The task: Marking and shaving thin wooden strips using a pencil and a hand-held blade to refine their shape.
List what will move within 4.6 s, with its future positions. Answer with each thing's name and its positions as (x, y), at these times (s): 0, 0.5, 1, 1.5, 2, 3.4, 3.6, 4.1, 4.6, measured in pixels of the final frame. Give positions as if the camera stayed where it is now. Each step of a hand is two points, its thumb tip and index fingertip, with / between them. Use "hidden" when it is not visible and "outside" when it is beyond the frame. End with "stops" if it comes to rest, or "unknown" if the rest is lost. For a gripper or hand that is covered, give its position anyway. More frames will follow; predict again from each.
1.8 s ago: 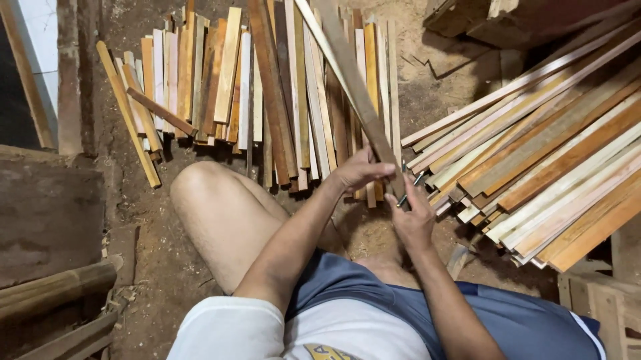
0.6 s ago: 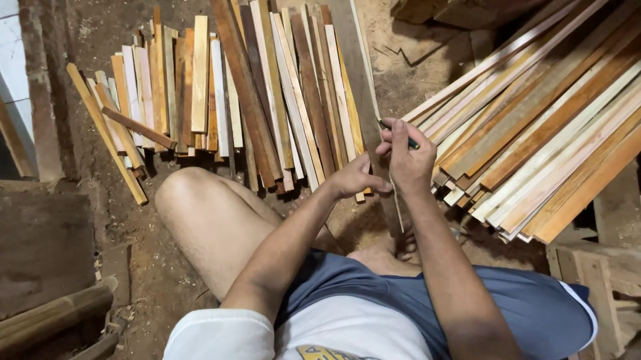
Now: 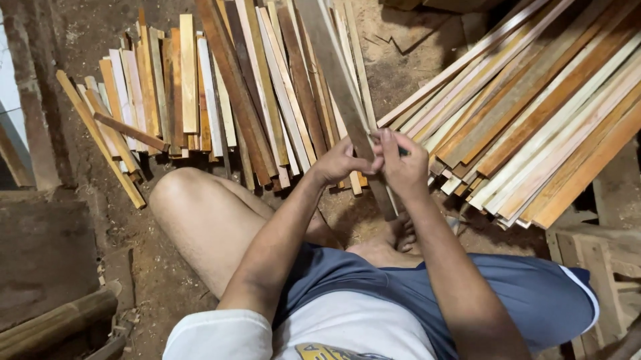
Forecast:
gray-brown wooden template strip: (346, 100) (310, 87) (369, 108) (342, 101) (336, 104) (386, 148) (359, 124) (339, 105) (365, 139)
dark green pencil: (391, 146) (430, 175) (402, 96) (424, 178) (402, 185) (419, 86) (406, 142) (416, 179) hidden
wide pale cream wooden strip: (356, 98) (318, 82) (379, 103) (351, 97) (345, 100) (397, 143) (367, 116) (349, 101) (397, 121)
left hand: (378, 173)/(381, 144) (359, 140)/(354, 108) (392, 201)/(398, 176) (387, 168)/(386, 137) (367, 151)/(371, 121) (397, 206)/(403, 190) (389, 182)/(392, 163) (371, 139)/(373, 106) (389, 147)/(395, 113)
right hand: (387, 129)/(374, 133) (423, 158)/(411, 168) (399, 84)/(386, 79) (416, 161)/(411, 156) (383, 194)/(397, 171) (415, 71)/(399, 64) (395, 130)/(383, 129) (398, 178)/(406, 162) (388, 193)/(371, 196)

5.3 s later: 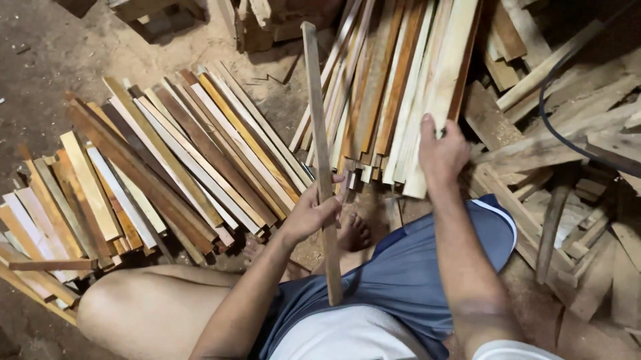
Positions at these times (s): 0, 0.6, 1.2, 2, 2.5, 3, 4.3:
gray-brown wooden template strip: (322, 165) (276, 147) (237, 151) (228, 139) (194, 154) (181, 150) (168, 165)
dark green pencil: hidden (349, 178) hidden hidden (304, 199) (302, 196) (329, 180)
wide pale cream wooden strip: (443, 90) (319, 168) stops
reddish-brown wooden strip: hidden hidden (197, 144) (192, 159) (197, 153) (187, 147) (177, 155)
left hand: (341, 199)/(342, 178) (303, 179)/(306, 176) (258, 199)/(241, 200) (250, 176)/(242, 167) (290, 196)/(276, 176) (284, 196)/(271, 175) (250, 186)/(232, 164)
right hand: (424, 119)/(434, 132) (331, 173)/(336, 159) (287, 217)/(292, 201) (300, 211)/(301, 184) (296, 211)/(291, 191) (295, 196)/(295, 176) (316, 174)/(308, 173)

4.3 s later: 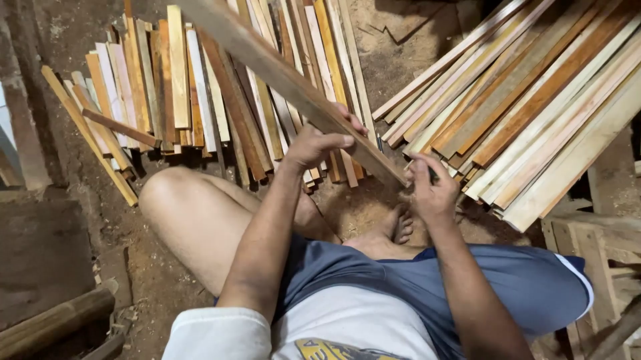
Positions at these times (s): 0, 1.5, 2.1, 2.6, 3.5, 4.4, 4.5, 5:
gray-brown wooden template strip: (290, 90) (371, 113) (332, 103) (410, 90) hidden (337, 129) stops
dark green pencil: (429, 172) (407, 76) (421, 136) (432, 164) hidden hidden hidden hidden
reddish-brown wooden strip: (298, 84) (380, 112) (340, 102) (338, 112) (323, 108) (495, 109) (544, 114) (629, 102)
left hand: (355, 144)/(347, 115) (400, 204)/(407, 187) (390, 170)/(389, 144) (361, 141)/(358, 127) (352, 158)/(354, 125) (413, 179)/(414, 167) (413, 185)/(416, 174) (397, 179)/(396, 168)
right hand: (418, 160)/(409, 155) (399, 63)/(384, 62) (414, 121)/(401, 111) (406, 163)/(421, 144) (365, 189)/(359, 186) (435, 186)/(446, 183) (474, 174)/(485, 172) (551, 154)/(591, 155)

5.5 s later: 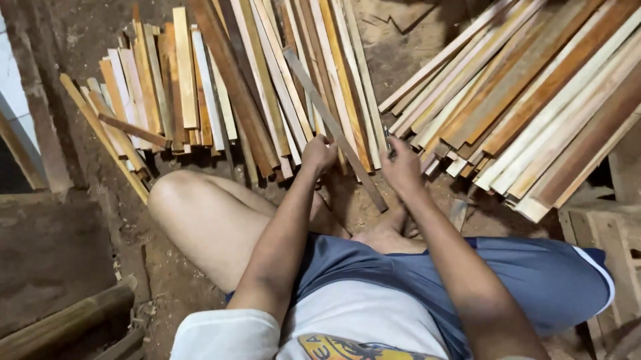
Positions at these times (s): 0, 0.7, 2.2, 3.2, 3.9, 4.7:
gray-brown wooden template strip: (335, 130) (335, 130) (271, 72) (281, 80) (295, 73) (297, 81)
dark green pencil: (391, 148) (378, 152) (374, 168) (374, 175) (386, 153) (391, 172)
tan wooden strip: hidden hidden (274, 70) (283, 77) (313, 66) (301, 78)
left hand: (339, 144)/(329, 144) (341, 142)/(336, 141) (359, 162)/(354, 141) (354, 157)/(351, 136) (368, 169)/(372, 145) (372, 160)/(367, 135)
right hand: (380, 154)/(382, 139) (370, 160)/(375, 148) (360, 173)/(365, 158) (358, 178)/(366, 163) (375, 141)/(366, 138) (372, 179)/(381, 161)

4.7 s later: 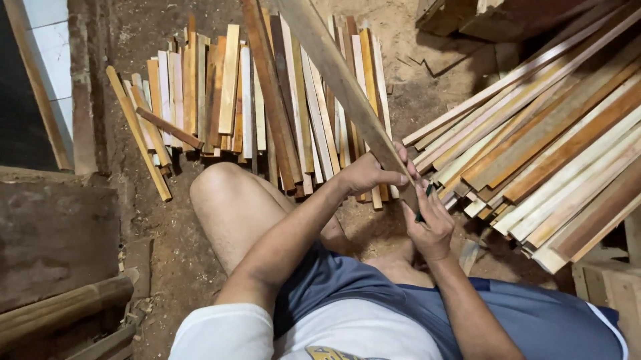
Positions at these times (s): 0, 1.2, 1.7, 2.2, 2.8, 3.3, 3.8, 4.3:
gray-brown wooden template strip: (350, 98) (355, 101) (356, 81) (339, 83) (355, 83) (359, 89) (381, 126) (411, 167)
dark green pencil: (425, 198) (421, 206) (423, 158) (439, 191) (425, 157) (435, 179) (453, 192) (457, 99)
tan wooden strip: (356, 96) (361, 100) (368, 79) (351, 79) (368, 82) (370, 87) (391, 123) (423, 165)
left hand: (411, 183)/(409, 158) (411, 176)/(411, 154) (408, 186)/(412, 169) (403, 165)/(405, 144) (406, 185)/(410, 169) (420, 180)/(425, 156) (410, 172)/(416, 151) (424, 215)/(434, 200)
right hand: (404, 202)/(417, 185) (404, 200)/(416, 186) (421, 144)/(408, 143) (432, 176)/(419, 174) (421, 143)/(409, 143) (414, 183)/(435, 160) (448, 181)/(444, 174) (453, 86)/(443, 74)

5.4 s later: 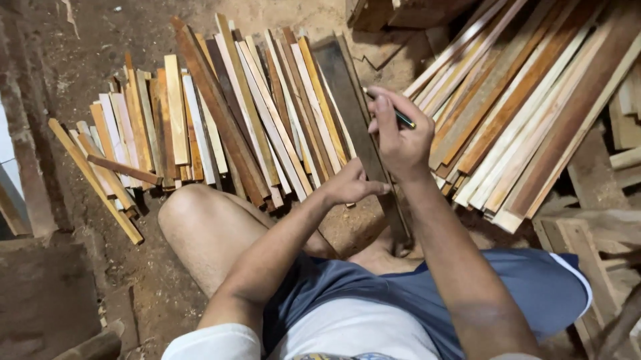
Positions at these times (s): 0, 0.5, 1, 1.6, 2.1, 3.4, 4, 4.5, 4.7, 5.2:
gray-brown wooden template strip: (361, 145) (351, 131) (306, 99) (286, 98) (336, 124) (381, 152) (340, 113) (338, 116) (336, 115) (327, 105)
dark green pencil: (391, 108) (394, 136) (399, 168) (421, 182) (401, 195) (499, 130) hidden hidden hidden hidden
tan wooden strip: (373, 140) (362, 126) (316, 94) (295, 89) (346, 122) (524, 83) hidden hidden hidden hidden
light yellow wooden strip: hidden hidden hidden hidden hidden hidden (276, 107) (290, 104) (299, 111) (303, 105)
left hand: (381, 193)/(386, 181) (375, 188)/(379, 175) (367, 161)/(368, 138) (343, 138)/(339, 114) (342, 125)/(343, 109) (379, 197)/(389, 175) (350, 143)/(343, 149) (326, 174)/(316, 178) (331, 165)/(328, 168) (326, 140)/(322, 130)
right hand: (381, 95)/(371, 90) (383, 125)/(375, 123) (384, 157)/(376, 158) (412, 174)/(405, 174) (382, 182)/(378, 181) (473, 134)/(501, 118) (357, 197)/(368, 185) (353, 199)/(365, 185) (355, 196)/(365, 182) (359, 200)/(373, 178)

